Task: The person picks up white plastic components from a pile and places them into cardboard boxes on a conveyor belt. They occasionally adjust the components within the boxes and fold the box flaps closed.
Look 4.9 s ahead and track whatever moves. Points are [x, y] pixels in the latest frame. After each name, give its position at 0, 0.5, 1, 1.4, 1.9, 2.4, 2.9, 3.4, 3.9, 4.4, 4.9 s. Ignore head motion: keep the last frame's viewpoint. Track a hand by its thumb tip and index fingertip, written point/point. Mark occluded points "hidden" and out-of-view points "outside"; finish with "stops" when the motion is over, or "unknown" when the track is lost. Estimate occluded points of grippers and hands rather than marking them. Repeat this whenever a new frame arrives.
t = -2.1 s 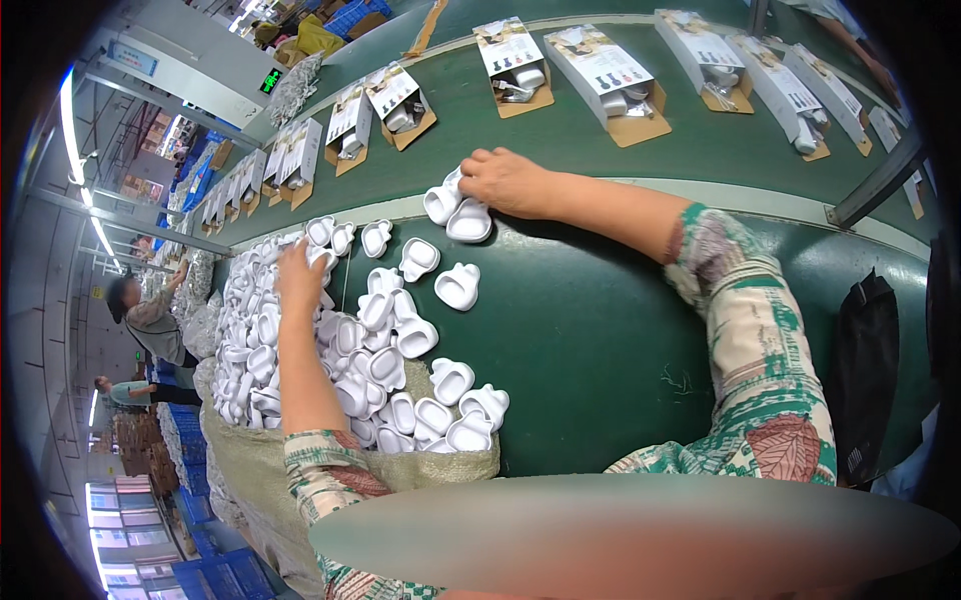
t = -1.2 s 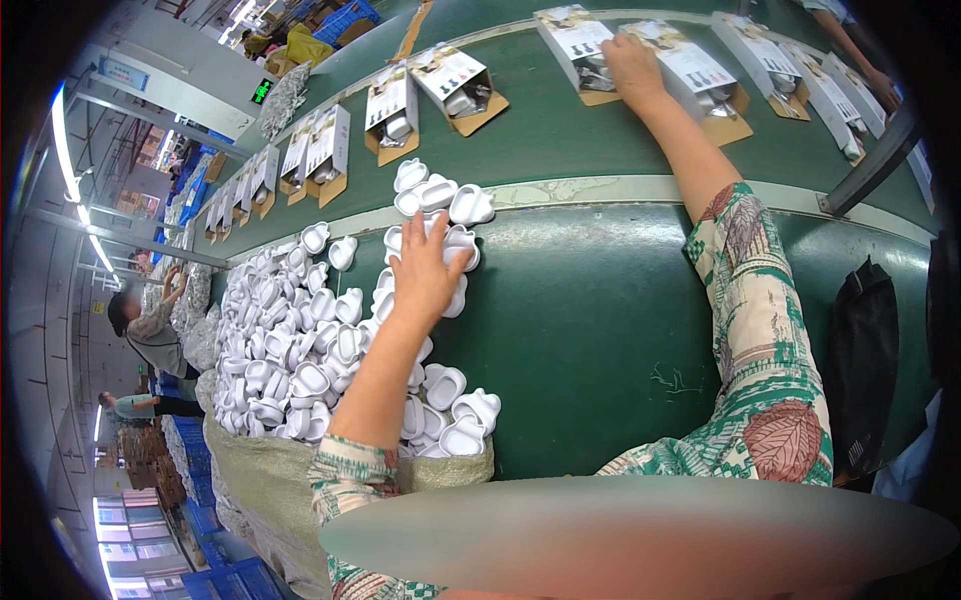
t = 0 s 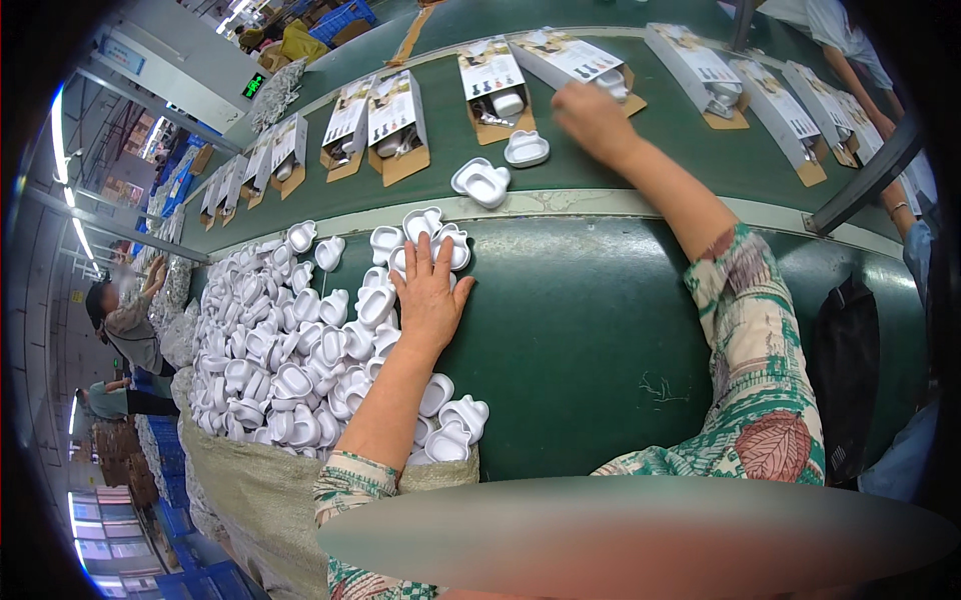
white plastic component: [526, 148] [534, 106] [604, 103] [604, 103] [604, 103] [604, 103] hidden hidden hidden hidden hidden
white plastic component: [488, 186] [488, 186] [490, 209] [492, 235] [532, 124] [798, 180] [798, 180] [798, 180] [798, 180] [798, 180] hidden
white plastic component: [470, 177] [470, 177] [561, 172] [517, 179] [517, 179] [543, 139] hidden hidden hidden hidden hidden
white plastic component: [451, 246] [451, 246] [451, 246] [451, 246] [451, 246] [451, 246] [468, 229] [520, 107] [572, 97] hidden hidden
white plastic component: [422, 225] [422, 225] [422, 225] [422, 225] [422, 225] [422, 225] [440, 192] [475, 179] [490, 138] [505, 101] hidden
white plastic component: [386, 242] [386, 242] [386, 242] [386, 242] [386, 242] [386, 242] [386, 242] [386, 242] [366, 226] [393, 198] [417, 189]
white plastic component: hidden hidden hidden hidden hidden hidden [369, 251] [401, 235] [401, 235] [401, 235] [417, 219]
right hand: [562, 117]/[564, 107] [556, 109]/[552, 103] [562, 225]/[562, 193] [554, 226]/[554, 207] [578, 147]/[582, 133] [571, 148]/[565, 142] [489, 238]/[469, 216] [535, 123]/[530, 115] [512, 203]/[510, 190] [517, 111]/[512, 110] [463, 210]/[457, 206]

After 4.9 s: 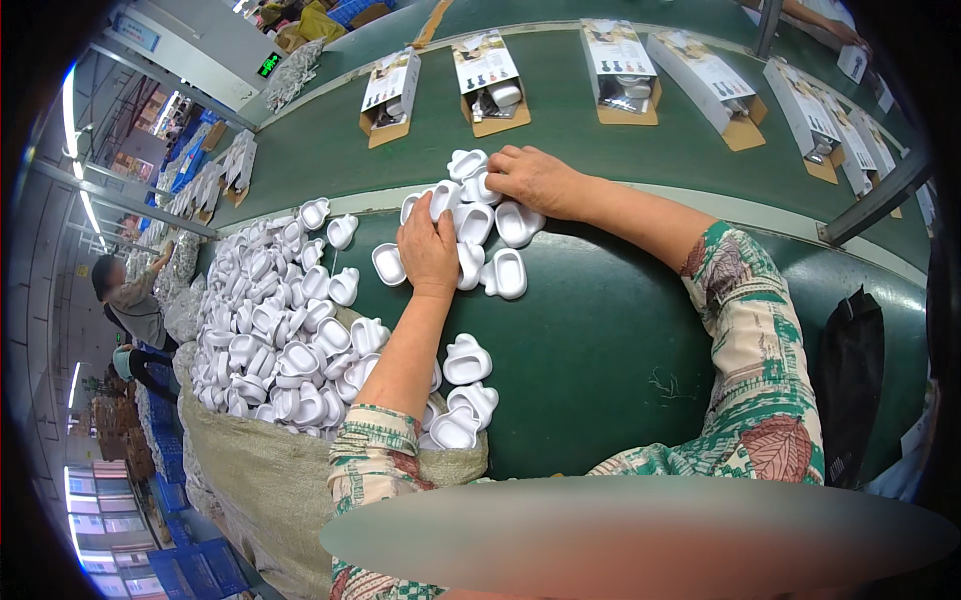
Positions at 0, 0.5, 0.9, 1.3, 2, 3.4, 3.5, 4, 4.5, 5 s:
white plastic component: [467, 165] [467, 165] [555, 163] [537, 144] hidden hidden hidden hidden hidden hidden
white plastic component: [483, 186] [539, 103] [605, 99] [605, 99] hidden hidden hidden hidden hidden hidden
white plastic component: [518, 222] [518, 222] [518, 222] [518, 222] [524, 222] [512, 220] [511, 205] [519, 185] [528, 161] [508, 115]
left hand: [448, 213]/[430, 193] [448, 213]/[430, 195] [448, 214]/[431, 196] [450, 214]/[433, 197] [454, 216]/[439, 199] [307, 305]/[314, 294] [329, 298]/[326, 286] [396, 300]/[377, 266] [315, 326]/[314, 325] [358, 303]/[356, 297]
right hand: [511, 189]/[505, 185] [549, 109]/[542, 106] [562, 173]/[568, 160] [552, 156]/[549, 151] [527, 228]/[518, 206] [529, 243]/[516, 231] [525, 230]/[515, 219] [531, 202]/[524, 187] [534, 178]/[529, 166] [515, 114]/[509, 107]

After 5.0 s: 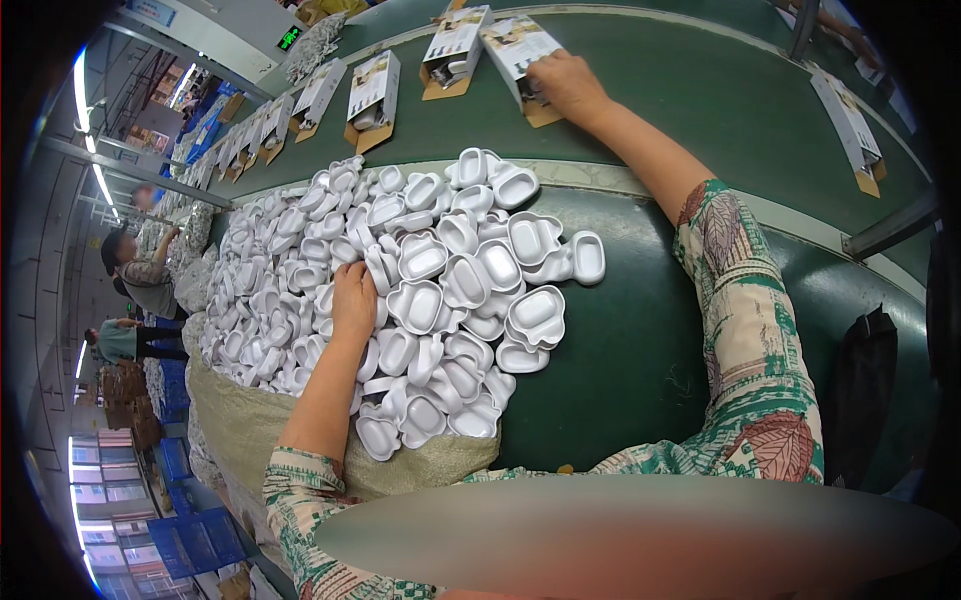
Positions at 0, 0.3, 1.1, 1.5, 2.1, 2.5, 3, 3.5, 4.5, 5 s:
white plastic component: [532, 85] [578, 77] [578, 77] [578, 77] hidden hidden hidden hidden hidden hidden
white plastic component: [515, 186] [515, 186] [531, 137] [585, 104] [665, 64] [665, 64] hidden hidden hidden hidden
white plastic component: [488, 165] [488, 165] [488, 165] [488, 165] [556, 129] hidden hidden hidden hidden hidden
white plastic component: [468, 168] [468, 168] [468, 168] [468, 168] [468, 168] [468, 168] [505, 126] [547, 60] [667, 69] [667, 69]
white plastic component: hidden hidden hidden hidden hidden hidden [473, 197] [473, 197] [552, 90] [608, 76]
left hand: [368, 271]/[366, 265] [366, 263]/[368, 264] [363, 266]/[366, 268] [367, 264]/[370, 264] [369, 262]/[371, 263] [368, 261]/[370, 263] [369, 260]/[371, 263] [374, 258]/[376, 261] [404, 228]/[403, 234] [414, 262]/[405, 242]
right hand: [538, 85]/[532, 78] [531, 142]/[509, 132] [550, 145]/[550, 140] [596, 59]/[592, 49] [579, 140]/[574, 135] [576, 116]/[571, 105] [528, 136]/[522, 132] [556, 62]/[551, 55] [568, 99]/[566, 94] [528, 125]/[518, 119]

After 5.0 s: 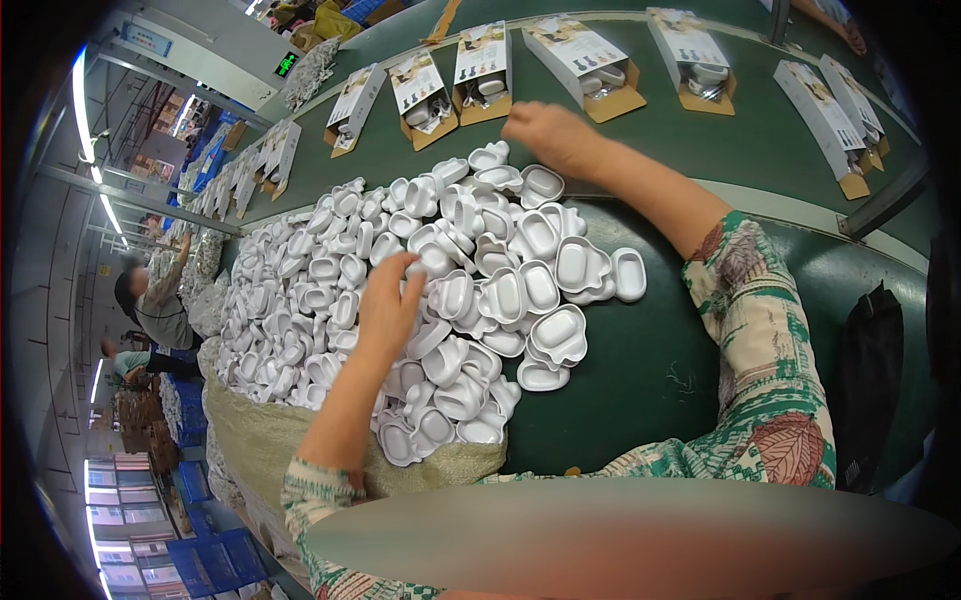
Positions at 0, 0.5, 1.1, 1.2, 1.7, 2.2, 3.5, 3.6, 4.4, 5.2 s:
white plastic component: [490, 156] [526, 146] [630, 74] [630, 74] [630, 74] [630, 74] hidden hidden hidden hidden
white plastic component: [451, 171] [451, 171] [451, 171] [535, 147] [582, 112] [669, 90] hidden hidden hidden hidden
white plastic component: [499, 178] [499, 178] [499, 178] [499, 178] [499, 178] [499, 178] [495, 175] [494, 173] [564, 94] [564, 94]
left hand: [426, 277]/[416, 257] [458, 310]/[451, 270] stops
right hand: [530, 135]/[519, 130] [533, 157]/[535, 151] [581, 90]/[578, 87] [566, 141]/[562, 134] [620, 117]/[617, 116] [669, 81]/[666, 76] [532, 172]/[529, 164] [525, 186]/[522, 178] [503, 131]/[492, 126] [448, 176]/[442, 176]

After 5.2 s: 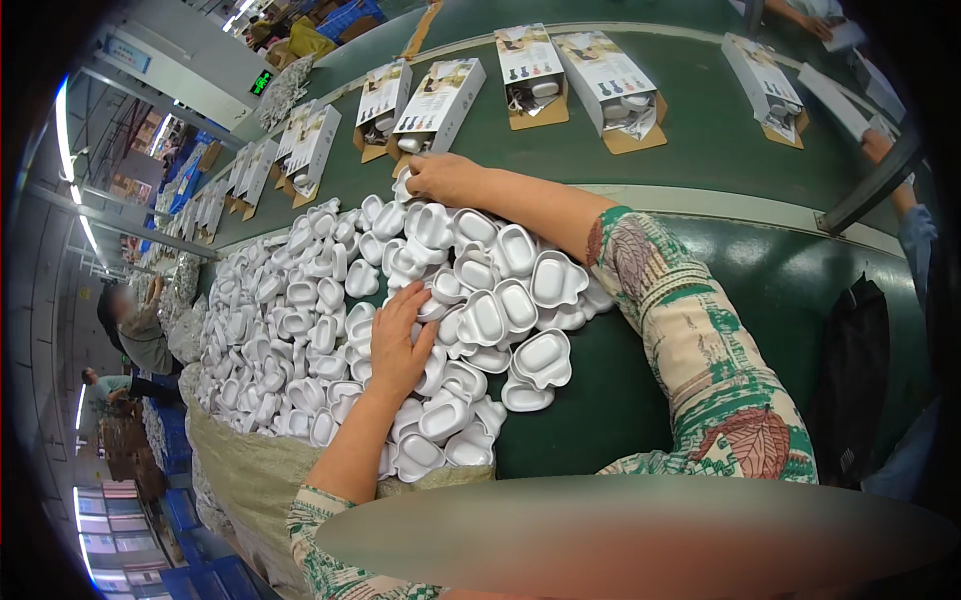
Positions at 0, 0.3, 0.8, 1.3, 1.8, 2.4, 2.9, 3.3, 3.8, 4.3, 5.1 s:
white plastic component: [405, 184] [473, 163] [615, 77] hidden hidden hidden hidden hidden hidden hidden hidden
white plastic component: hidden hidden hidden [505, 239] [533, 249] [696, 123] [805, 157] [805, 157] [805, 157] hidden hidden
white plastic component: hidden hidden hidden hidden hidden [464, 146] [535, 117] [582, 122] [582, 122] [582, 122] hidden
white plastic component: hidden hidden hidden hidden [501, 173] [501, 173] [645, 139] [713, 103] hidden hidden hidden
white plastic component: hidden hidden hidden hidden hidden [544, 166] [544, 166] [638, 168] [636, 179] [633, 191] hidden
white plastic component: hidden hidden hidden hidden hidden [591, 188] [591, 188] [597, 196] [605, 205] [496, 126] hidden
left hand: [435, 327]/[428, 293] [433, 327]/[426, 293] [436, 316]/[428, 282] [460, 274]/[451, 245] [450, 285]/[443, 276] [459, 162]/[453, 158] [541, 124]/[533, 115] [633, 223]/[640, 195] [584, 224]/[590, 211] [480, 137]/[477, 135] [615, 344]/[628, 334]
right hand: [423, 194]/[416, 193] [500, 166]/[497, 162] [630, 84]/[628, 80] [600, 172]/[586, 154] [556, 245]/[549, 237] [701, 132]/[698, 121] [656, 154]/[656, 147] [715, 99]/[715, 92] [671, 183]/[685, 174] [642, 208]/[643, 202] [694, 88]/[694, 86]

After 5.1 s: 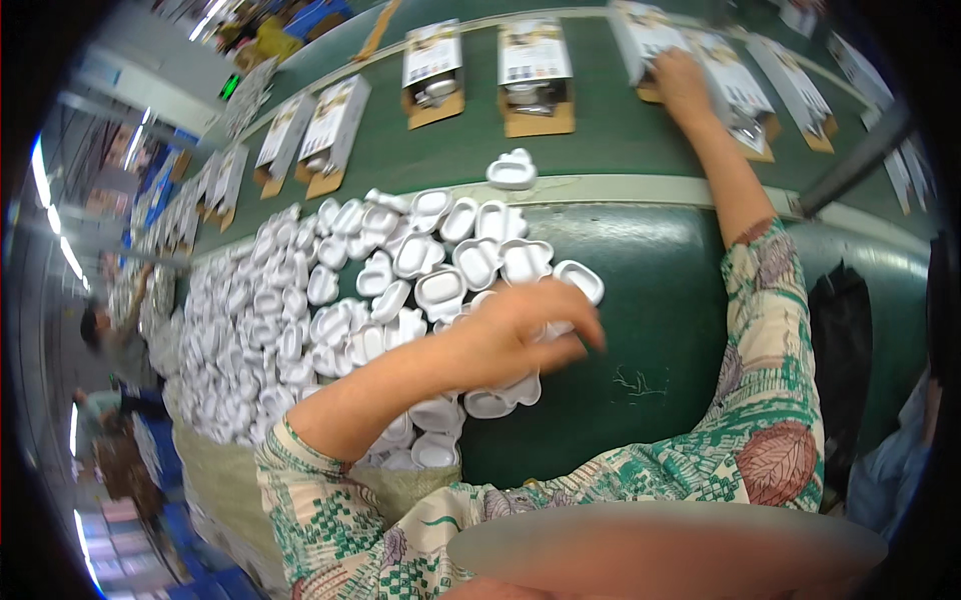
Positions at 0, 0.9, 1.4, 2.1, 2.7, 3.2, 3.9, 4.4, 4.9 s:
white plastic component: [512, 169] [538, 78] [581, 73] [581, 73] hidden hidden hidden hidden hidden
white plastic component: hidden [528, 206] [515, 206] [556, 101] hidden hidden hidden hidden hidden
white plastic component: hidden [472, 210] [472, 210] [472, 210] [480, 180] [510, 91] hidden hidden hidden
white plastic component: hidden [442, 191] [442, 191] [442, 191] [442, 191] [442, 191] [451, 137] [509, 103] [509, 103]
white plastic component: hidden [376, 200] [376, 200] [376, 200] [376, 200] [376, 200] [376, 200] [376, 200] [427, 157]
left hand: [572, 345]/[586, 335] [709, 593]/[769, 573] [718, 575]/[767, 548] [726, 524]/[757, 506] [728, 477]/[744, 471] [463, 298]/[453, 259] [461, 284]/[447, 251] stops
right hand: [664, 69]/[665, 67] [556, 83]/[557, 74] [521, 211]/[496, 212] [558, 119]/[557, 104] [500, 189]/[497, 182] [515, 105]/[508, 97] [475, 139]/[472, 136] [413, 191]/[401, 163] [451, 163]/[446, 157]

